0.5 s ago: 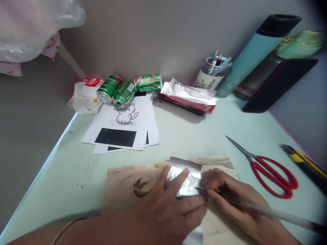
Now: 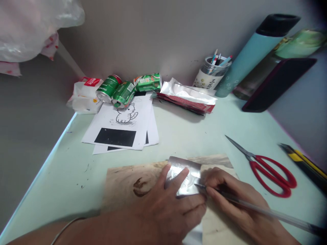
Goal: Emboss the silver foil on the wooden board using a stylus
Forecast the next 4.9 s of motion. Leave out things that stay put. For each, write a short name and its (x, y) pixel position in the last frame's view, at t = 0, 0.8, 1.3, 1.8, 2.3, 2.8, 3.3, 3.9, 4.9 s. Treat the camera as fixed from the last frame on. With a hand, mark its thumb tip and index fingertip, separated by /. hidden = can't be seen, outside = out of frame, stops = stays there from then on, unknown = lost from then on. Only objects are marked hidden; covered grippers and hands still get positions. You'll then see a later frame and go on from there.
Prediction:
clear pen stylus: (255, 208) (256, 207) (250, 203) (245, 207) (245, 209) (248, 209) (250, 209) (250, 210) (252, 204)
left hand: (195, 243)/(204, 205) (194, 243)/(203, 204) (195, 231)/(205, 204) (198, 235)/(206, 203) (196, 237)/(204, 205) (199, 239)/(204, 205) (198, 234)/(205, 203) (199, 232)/(205, 203) (198, 223)/(205, 204)
right hand: (207, 186)/(212, 196) (209, 188)/(218, 201) (208, 186)/(212, 199) (202, 185)/(206, 196) (199, 187)/(205, 200) (204, 186)/(210, 199) (205, 184)/(211, 196) (204, 184)/(211, 197) (209, 180)/(214, 194)

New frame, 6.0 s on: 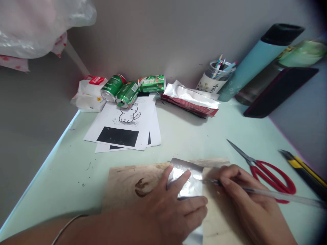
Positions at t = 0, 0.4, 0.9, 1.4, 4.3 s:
silver foil sheet: (188, 193) (188, 197) (172, 233) (160, 220) (159, 210)
clear pen stylus: (263, 193) (266, 190) (235, 193) (229, 207) (238, 236)
left hand: (198, 234)/(204, 208) outside/(209, 221) outside/(210, 237) (171, 236)/(196, 222) (179, 217)/(193, 198)
right hand: (218, 176)/(221, 188) (229, 171)/(221, 169) (211, 177)/(206, 169) (207, 195)/(203, 186) (209, 214)/(216, 229)

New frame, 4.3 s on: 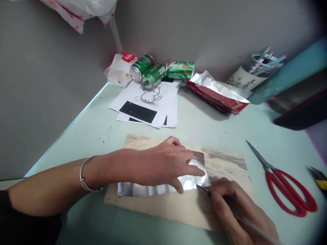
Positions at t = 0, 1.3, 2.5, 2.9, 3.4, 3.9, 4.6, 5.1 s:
clear pen stylus: (239, 216) (241, 218) (245, 218) (246, 218) (245, 218) (245, 220) (247, 216) (250, 217)
right hand: (212, 192)/(217, 206) (215, 191)/(218, 204) (220, 192)/(222, 203) (220, 192)/(222, 205) (219, 192)/(223, 207) (218, 191)/(223, 206) (221, 189)/(223, 201) (225, 192)/(228, 206)

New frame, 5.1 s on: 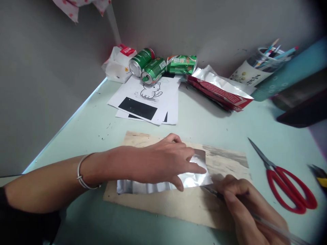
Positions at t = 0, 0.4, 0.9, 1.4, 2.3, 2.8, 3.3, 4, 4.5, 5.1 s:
silver foil sheet: (163, 176) (164, 175) (164, 175) (162, 174) (160, 167) stops
clear pen stylus: (251, 215) (243, 218) (244, 217) (266, 206) (274, 198) (260, 205) (251, 207) (247, 208) (247, 209) (254, 210)
left hand: (182, 185)/(202, 172) (182, 186)/(202, 171) (183, 186)/(202, 171) (183, 186)/(196, 181) (170, 183)/(185, 189) (185, 200)/(186, 197) (181, 196)/(188, 189) (181, 196)/(188, 186) unknown
right hand: (227, 190)/(229, 203) (218, 190)/(221, 203) (217, 190)/(220, 204) (232, 187)/(229, 185) (238, 179)/(237, 181) (223, 181)/(226, 188) (216, 182)/(221, 193) (211, 182)/(215, 192) (209, 182)/(215, 194) (213, 183)/(221, 198)

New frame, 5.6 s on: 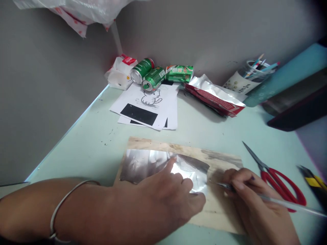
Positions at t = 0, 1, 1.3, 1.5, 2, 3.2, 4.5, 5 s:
clear pen stylus: (268, 199) (275, 201) (274, 201) (275, 200) (261, 212) (253, 213) (253, 210) (253, 214)
left hand: (179, 202)/(190, 199) (176, 203)/(194, 197) (177, 201)/(196, 196) (176, 203)/(195, 196) (177, 202)/(197, 192) unknown
right hand: (229, 179)/(236, 190) (231, 178)/(233, 187) (230, 179)/(233, 188) (231, 178)/(231, 184) (213, 183)/(217, 193) (210, 184)/(215, 195) (211, 184)/(217, 196) (211, 185)/(217, 198)

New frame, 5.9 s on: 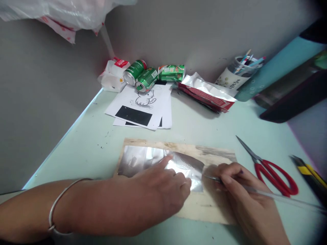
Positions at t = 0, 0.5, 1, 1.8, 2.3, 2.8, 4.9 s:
clear pen stylus: (253, 199) (266, 191) (263, 189) (246, 208) (240, 206) (236, 209) (236, 209)
left hand: (163, 203)/(185, 193) (160, 204)/(200, 196) (158, 207)/(198, 191) (164, 204)/(185, 187) (170, 210)/(187, 199) (165, 211)/(180, 202) (160, 203)/(180, 184)

